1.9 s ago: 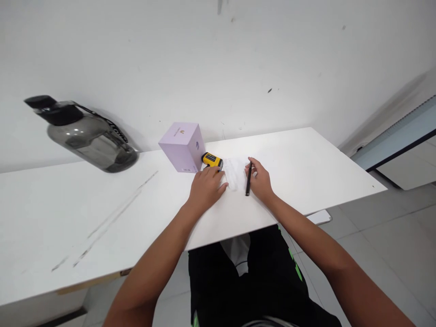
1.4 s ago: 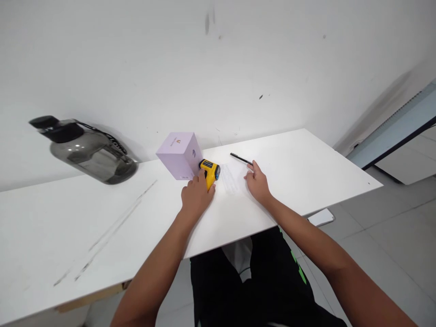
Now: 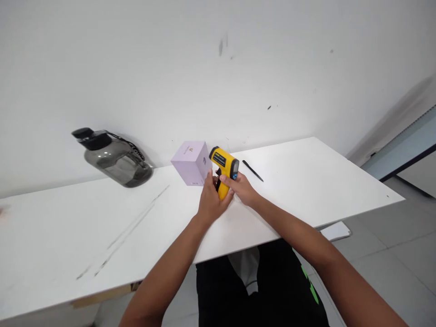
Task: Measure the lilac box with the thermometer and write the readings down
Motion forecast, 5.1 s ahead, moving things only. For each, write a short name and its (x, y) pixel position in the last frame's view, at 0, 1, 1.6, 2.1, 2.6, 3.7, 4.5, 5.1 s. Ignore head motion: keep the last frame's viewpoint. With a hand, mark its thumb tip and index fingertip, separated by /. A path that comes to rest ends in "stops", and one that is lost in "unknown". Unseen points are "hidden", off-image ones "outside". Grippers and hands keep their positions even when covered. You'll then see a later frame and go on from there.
lilac box: (192, 163) (199, 161) (205, 162) (205, 163) stops
yellow infrared thermometer: (224, 169) (229, 170) (229, 171) (230, 170) (228, 171) (241, 165) stops
left hand: (231, 190)/(208, 167) (211, 176)/(195, 169) (214, 179)/(200, 169) (215, 179)/(200, 169) (215, 179)/(199, 169) (212, 179)/(190, 168) (213, 180)/(191, 169) (214, 181)/(193, 170)
right hand: (221, 177)/(218, 174) (224, 182)/(226, 175) (225, 181)/(226, 174) (227, 180)/(228, 176) (225, 181)/(227, 174) (232, 174)/(246, 154) stops

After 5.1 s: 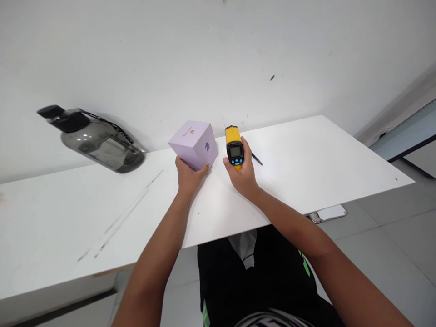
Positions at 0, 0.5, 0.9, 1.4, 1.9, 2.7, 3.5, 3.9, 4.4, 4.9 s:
yellow infrared thermometer: (234, 148) (232, 150) (218, 157) (211, 167) (211, 159) (216, 163) stops
black pen: (257, 159) (257, 159) (257, 159) (248, 151) (252, 144) (256, 171) stops
left hand: (208, 165)/(185, 154) (212, 166)/(180, 148) (231, 179)/(218, 157) (231, 176)/(220, 160) (231, 174)/(216, 160) (226, 176)/(216, 163) (231, 181)/(230, 166) stops
right hand: (225, 159)/(241, 136) (225, 157)/(235, 139) (221, 161)/(214, 151) (251, 158)/(260, 158) (243, 162)/(247, 165) (237, 172)/(242, 180) stops

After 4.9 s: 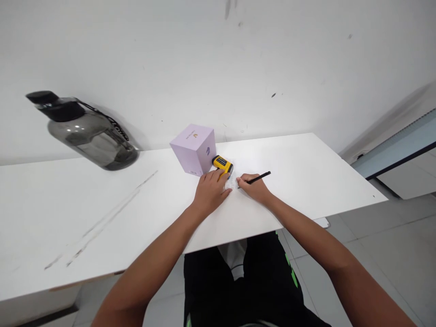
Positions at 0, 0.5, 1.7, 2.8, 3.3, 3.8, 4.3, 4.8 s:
lilac box: (194, 149) (194, 149) (195, 148) (196, 150) (202, 152) stops
yellow infrared thermometer: (222, 165) (222, 165) (221, 174) (230, 163) (227, 167) (229, 165) (227, 166) (231, 160)
black pen: (255, 179) (255, 182) (258, 165) stops
left hand: (228, 189)/(230, 175) (214, 170)/(208, 165) (206, 166)/(172, 152) (210, 169)/(178, 153) (212, 171)/(196, 160) stops
right hand: (237, 179)/(244, 187) (248, 169)/(247, 167) (219, 169)/(226, 154) (219, 169)/(223, 166) (216, 173)/(221, 174) (217, 174)/(222, 173) (217, 175)/(222, 174) (222, 169)/(227, 167)

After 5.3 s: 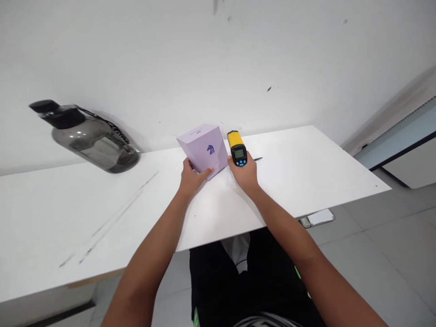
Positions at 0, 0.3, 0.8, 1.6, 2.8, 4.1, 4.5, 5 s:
lilac box: (204, 151) (203, 150) (204, 150) (204, 150) (203, 149) (204, 149) (204, 149) (195, 145)
left hand: (211, 169)/(195, 158) (212, 169)/(195, 157) (212, 169)/(196, 157) (212, 169)/(196, 158) (213, 170)/(196, 157) (213, 169)/(196, 157) (213, 169)/(196, 158) (208, 167)/(185, 155)

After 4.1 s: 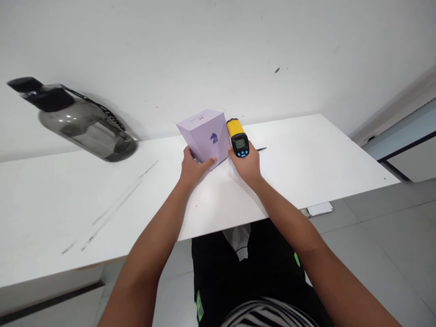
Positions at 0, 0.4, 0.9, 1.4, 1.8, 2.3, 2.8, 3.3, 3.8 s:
lilac box: (204, 137) (205, 138) (195, 133) (183, 133) stops
yellow infrared thermometer: (238, 138) (238, 139) (238, 138) (226, 146) (218, 157) (215, 171) (211, 172) stops
black pen: (261, 149) (261, 149) (261, 149) (261, 149) (261, 149) (246, 154) (246, 154) (248, 176) (244, 157)
white paper slip: hidden hidden hidden hidden hidden (239, 169) (239, 169) (235, 196) (232, 177)
left hand: (214, 159)/(196, 146) (214, 159)/(196, 146) (209, 156)/(184, 144) (201, 151)/(161, 139) (210, 154)/(205, 154) (216, 156)/(211, 161) (209, 156)/(206, 164) (208, 158)/(201, 157) (255, 208)/(254, 194)
right hand: (229, 149)/(235, 147) (229, 149)/(235, 147) (229, 148)/(236, 149) (216, 160)/(219, 148) (209, 169)/(217, 159) (250, 152)/(246, 146) (254, 154)/(248, 153) (258, 170)/(252, 170) (237, 147)/(234, 156)

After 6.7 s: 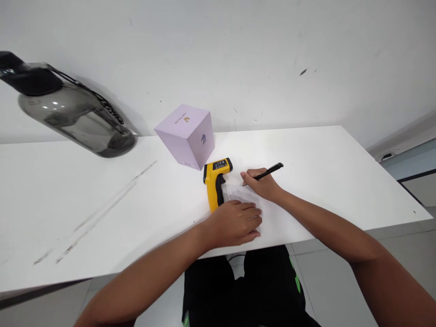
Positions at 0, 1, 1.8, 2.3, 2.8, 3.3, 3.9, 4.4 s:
lilac box: (186, 135) (186, 135) (186, 135) (188, 138) (202, 145) (208, 146) (208, 146) (206, 143)
yellow infrared thermometer: (216, 179) (216, 179) (224, 159) (253, 150) (236, 163) (236, 164) (236, 164) (244, 156)
black pen: (264, 174) (262, 152) hidden hidden hidden hidden hidden hidden
white paper slip: (240, 193) (239, 206) stops
left hand: (261, 233)/(261, 221) (224, 190)/(208, 161) (223, 166)/(227, 160) (206, 159)/(167, 140) (211, 162)/(193, 151) (215, 166)/(199, 152) (215, 167)/(199, 152) (213, 163)/(189, 151)
right hand: (241, 173)/(250, 187) (269, 154)/(265, 149) (234, 177)/(223, 172) (245, 164)/(252, 159) (228, 180)/(230, 170) (229, 180)/(231, 174) (229, 180)/(232, 176) (240, 170)/(245, 152)

